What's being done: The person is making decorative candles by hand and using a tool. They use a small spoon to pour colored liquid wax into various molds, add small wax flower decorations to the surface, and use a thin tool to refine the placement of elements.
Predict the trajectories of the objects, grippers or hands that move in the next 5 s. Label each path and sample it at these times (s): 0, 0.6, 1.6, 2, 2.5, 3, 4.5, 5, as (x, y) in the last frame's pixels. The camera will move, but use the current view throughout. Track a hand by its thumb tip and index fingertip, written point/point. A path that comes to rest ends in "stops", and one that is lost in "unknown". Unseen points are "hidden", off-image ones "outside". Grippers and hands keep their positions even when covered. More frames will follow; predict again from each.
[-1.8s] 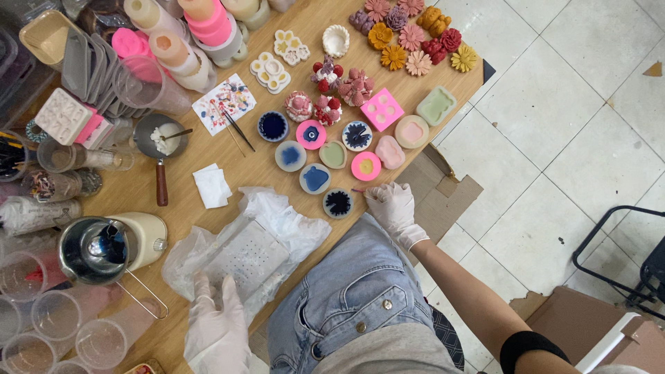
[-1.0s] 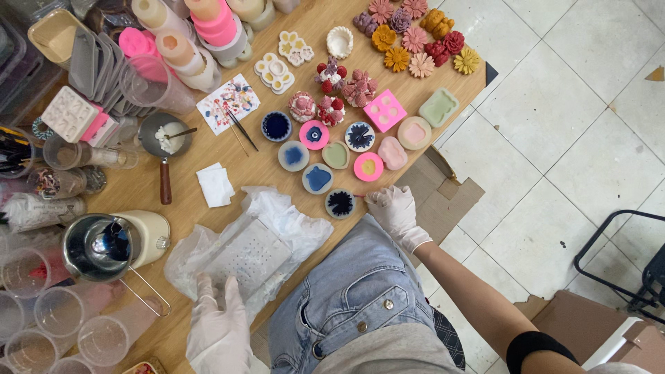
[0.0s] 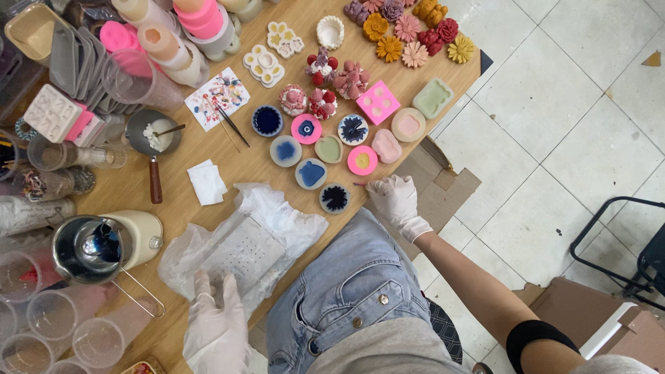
small pink spoon: (361, 184) (354, 190) (359, 204) (328, 204) (123, 237) (97, 258) (359, 197) (350, 203)
left hand: (231, 280)/(197, 272) (232, 281)/(195, 273) (241, 278)/(204, 268) (211, 296)/(182, 293) (131, 299)/(62, 328) (136, 301)/(71, 317) (340, 233)/(317, 194) (340, 223)/(324, 180)
right hand: (369, 190)/(372, 192) (362, 195)/(363, 193) (366, 207)/(368, 202) (339, 208)/(333, 207) (138, 236)/(138, 233) (129, 245)/(89, 250) (366, 205)/(367, 200) (355, 206)/(359, 208)

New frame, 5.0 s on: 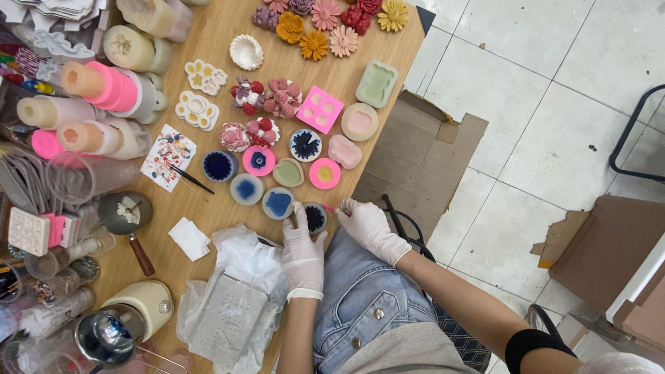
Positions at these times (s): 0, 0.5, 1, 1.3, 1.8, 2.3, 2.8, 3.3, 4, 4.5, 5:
small pink spoon: (332, 208) (330, 211) (333, 206) (335, 202) (338, 196) (336, 195) (334, 190) (341, 209) (346, 198) (348, 204) (346, 205)
left hand: (325, 233)/(294, 199) (321, 232)/(296, 202) (320, 231)/(294, 202) (316, 235)/(289, 204) (323, 268)/(311, 256) (338, 206)/(344, 194) (354, 215)/(357, 196) (357, 219)/(362, 204) (344, 208)/(352, 194) (343, 209)/(348, 194) (349, 201)/(350, 195)
right hand: (338, 211)/(343, 210) (335, 216)/(339, 216) (334, 213)/(342, 213) (339, 215)/(345, 211) (345, 200)/(353, 198) (346, 201)/(348, 193) (344, 190)/(343, 186) (350, 211)/(348, 204) (353, 201)/(351, 194) (356, 206)/(355, 199) (357, 209)/(358, 202)

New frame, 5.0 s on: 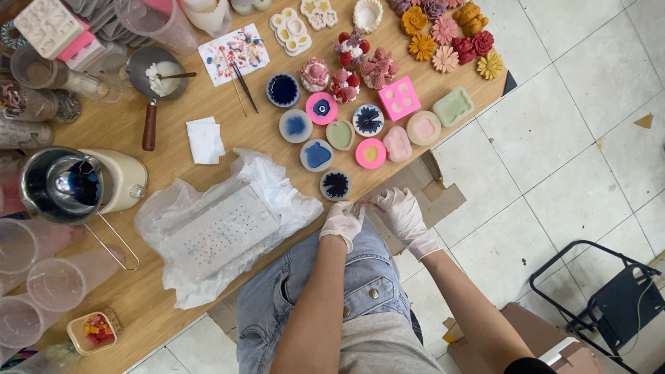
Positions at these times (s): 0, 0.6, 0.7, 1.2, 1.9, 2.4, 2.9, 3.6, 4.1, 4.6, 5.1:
small pink spoon: (365, 203) (371, 205) (372, 206) (374, 187) (31, 197) (59, 152) (77, 204) (367, 179) (370, 172) (367, 182) (360, 183)
left hand: (347, 201)/(350, 196) (352, 201)/(355, 198) (353, 201)/(357, 198) (331, 196)/(338, 189) (8, 179)/(64, 165) (27, 279)/(10, 260) (55, 312)/(23, 294) (237, 259)/(249, 234) (259, 259)/(266, 235) (262, 261)/(271, 238) (259, 264)/(266, 240)
right hand: (373, 210)/(377, 205) (379, 211)/(383, 206) (381, 213)/(383, 208) (384, 199)/(388, 189) (47, 191)/(59, 182) (73, 157)/(82, 149) (97, 200)/(97, 190) (375, 183)/(376, 177) (372, 179)/(373, 174) (371, 186)/(377, 185) (367, 193)/(371, 193)

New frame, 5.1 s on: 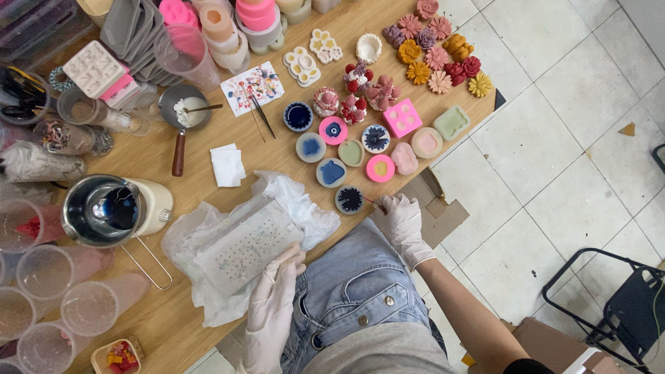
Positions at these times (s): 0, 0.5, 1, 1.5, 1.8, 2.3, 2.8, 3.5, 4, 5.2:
small pink spoon: (369, 201) (368, 204) (363, 207) (264, 202) (121, 212) (128, 222) (104, 228) (167, 230) (423, 112) (369, 129)
left hand: (290, 270)/(294, 250) (285, 273)/(289, 255) (272, 275)/(280, 256) (207, 303)/(211, 282) (146, 316)/(138, 303) (143, 258)/(170, 250) (148, 255)/(162, 240) (139, 261)/(157, 246) (191, 280)/(169, 279) (274, 238)/(240, 218)
right hand: (376, 210)/(379, 209) (372, 211)/(377, 212) (370, 214)/(377, 216) (280, 207)/(282, 210) (128, 210)/(146, 207) (125, 217)/(151, 211) (112, 229)/(123, 221) (184, 236)/(171, 228) (429, 129)/(427, 114) (374, 156)/(387, 131)

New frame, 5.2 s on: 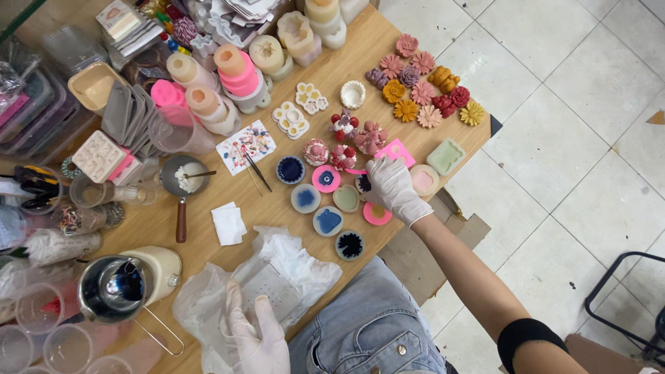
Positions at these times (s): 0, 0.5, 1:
left hand: (265, 302)/(231, 288) (258, 312)/(223, 295) (253, 312)/(223, 296)

